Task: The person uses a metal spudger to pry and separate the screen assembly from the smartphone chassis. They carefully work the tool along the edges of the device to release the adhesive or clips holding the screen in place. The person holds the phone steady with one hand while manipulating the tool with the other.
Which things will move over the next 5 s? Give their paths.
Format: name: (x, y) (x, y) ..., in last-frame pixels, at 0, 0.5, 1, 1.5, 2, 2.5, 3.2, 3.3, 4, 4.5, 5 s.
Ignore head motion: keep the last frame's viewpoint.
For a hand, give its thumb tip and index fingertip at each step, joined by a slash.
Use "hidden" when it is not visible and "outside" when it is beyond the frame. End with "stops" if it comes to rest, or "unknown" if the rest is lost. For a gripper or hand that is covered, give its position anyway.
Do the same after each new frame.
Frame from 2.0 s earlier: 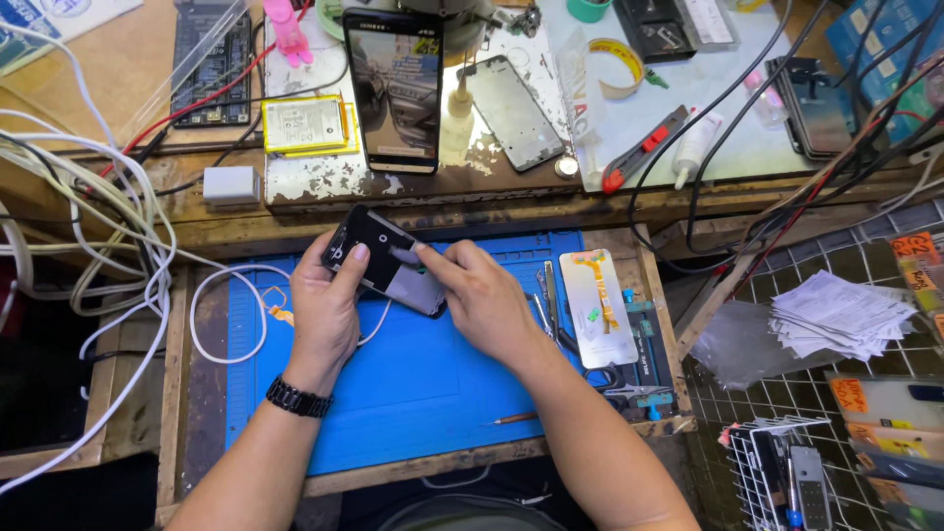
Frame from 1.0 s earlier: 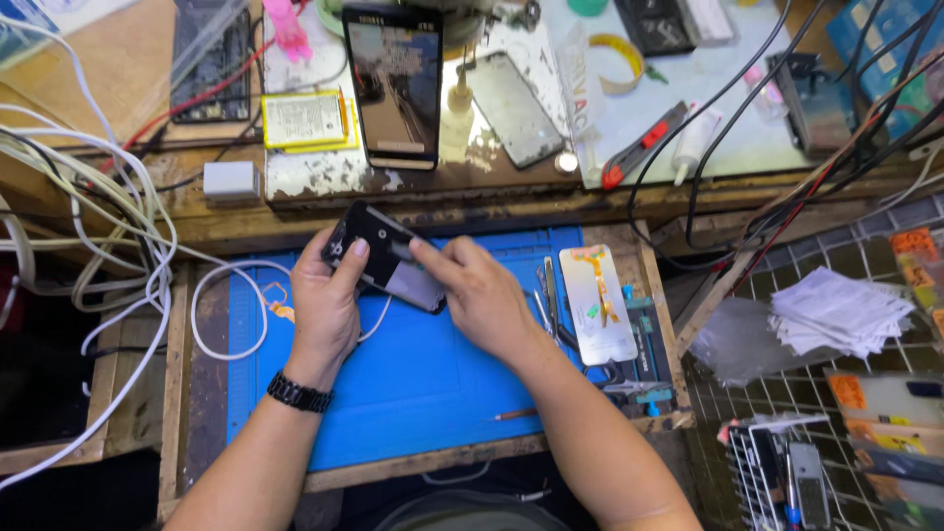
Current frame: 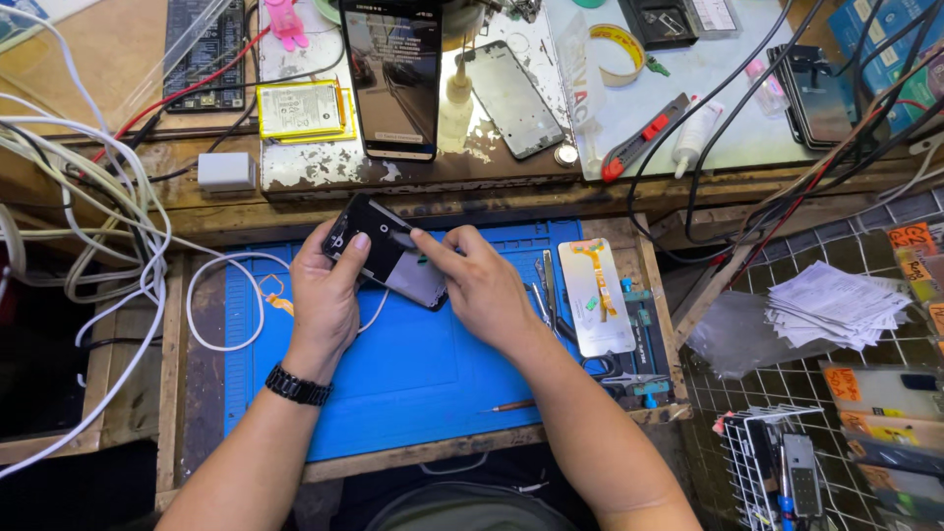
right hand: (449, 276)/(414, 238) (441, 267)/(424, 218) (440, 276)/(411, 239) (447, 263)/(423, 226) (443, 267)/(419, 232) (444, 278)/(415, 242) (450, 277)/(419, 240) (450, 273)/(418, 239) (446, 269)/(420, 234) (445, 271)/(417, 241) (452, 269)/(423, 234)

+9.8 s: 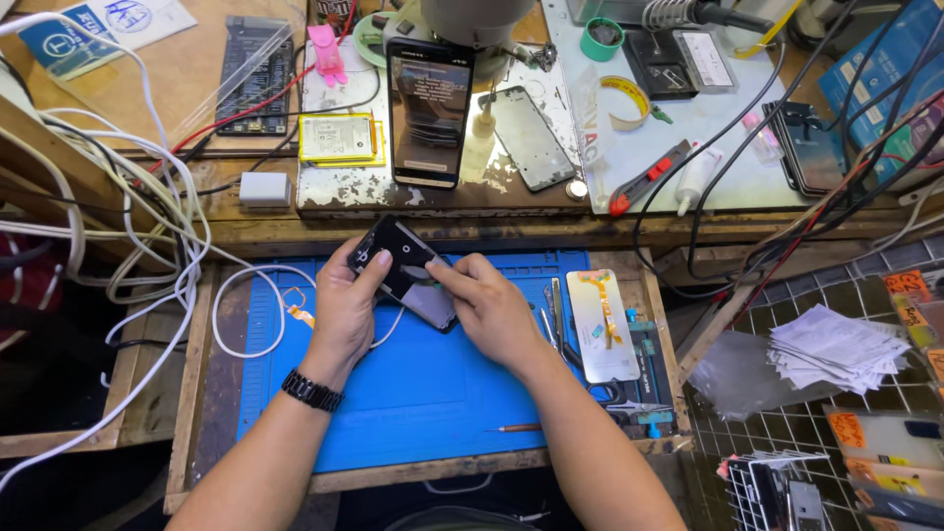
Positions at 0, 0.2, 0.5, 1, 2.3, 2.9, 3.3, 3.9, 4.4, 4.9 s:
flat metal spudger: (425, 276) (442, 259) (438, 261) (430, 270) (443, 255) (429, 266) (428, 266) (435, 262) (421, 275) (427, 266)

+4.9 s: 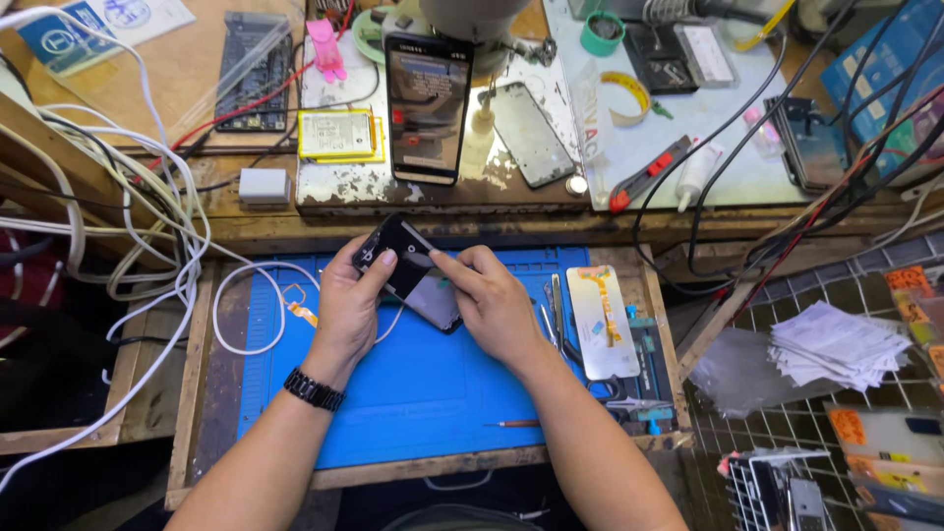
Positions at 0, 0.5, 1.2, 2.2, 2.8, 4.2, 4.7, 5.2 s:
black and silver smartphone chassis: (410, 273) (411, 273) (412, 272) (421, 276) (445, 287) (444, 289) (439, 287) (437, 284)
flat metal spudger: (428, 263) (440, 258) (441, 254) (468, 260) (433, 194) (440, 210) stops
left hand: (391, 253)/(392, 231) (389, 251)/(391, 231) (391, 252)/(391, 231) (399, 256)/(399, 235) (432, 261)/(433, 240) (428, 266)/(430, 245) (419, 263)/(421, 244) (417, 259)/(421, 240)
right hand: (459, 287)/(435, 253) (465, 279)/(443, 245) (466, 280)/(444, 245) (464, 268)/(469, 218) (440, 207)/(462, 131) (454, 220)/(470, 156) stops

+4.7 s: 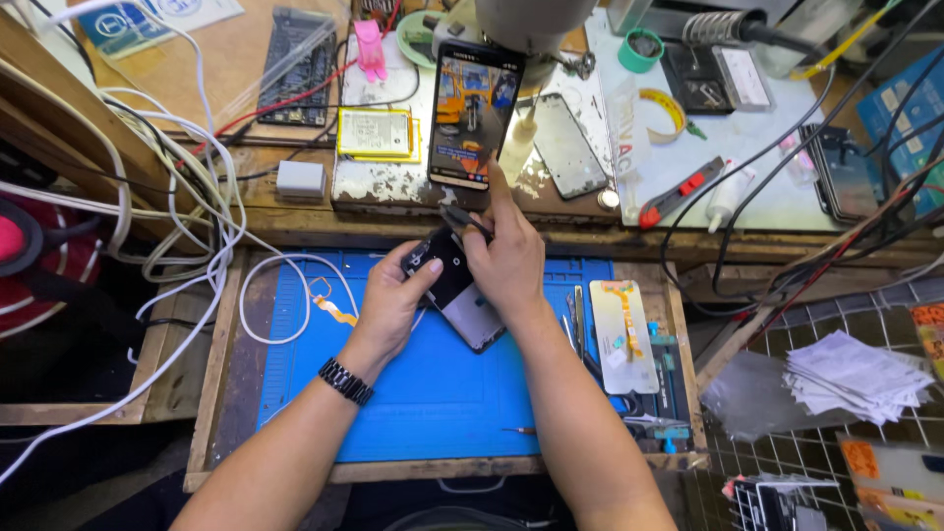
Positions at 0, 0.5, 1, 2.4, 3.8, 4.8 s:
flat metal spudger: (465, 220) (463, 219) (465, 192) (458, 214) stops
right hand: (475, 229)/(500, 158) (472, 228)/(499, 157) (475, 207)/(510, 133) (469, 223)/(495, 157) (466, 225)/(497, 158) (463, 224)/(484, 157)

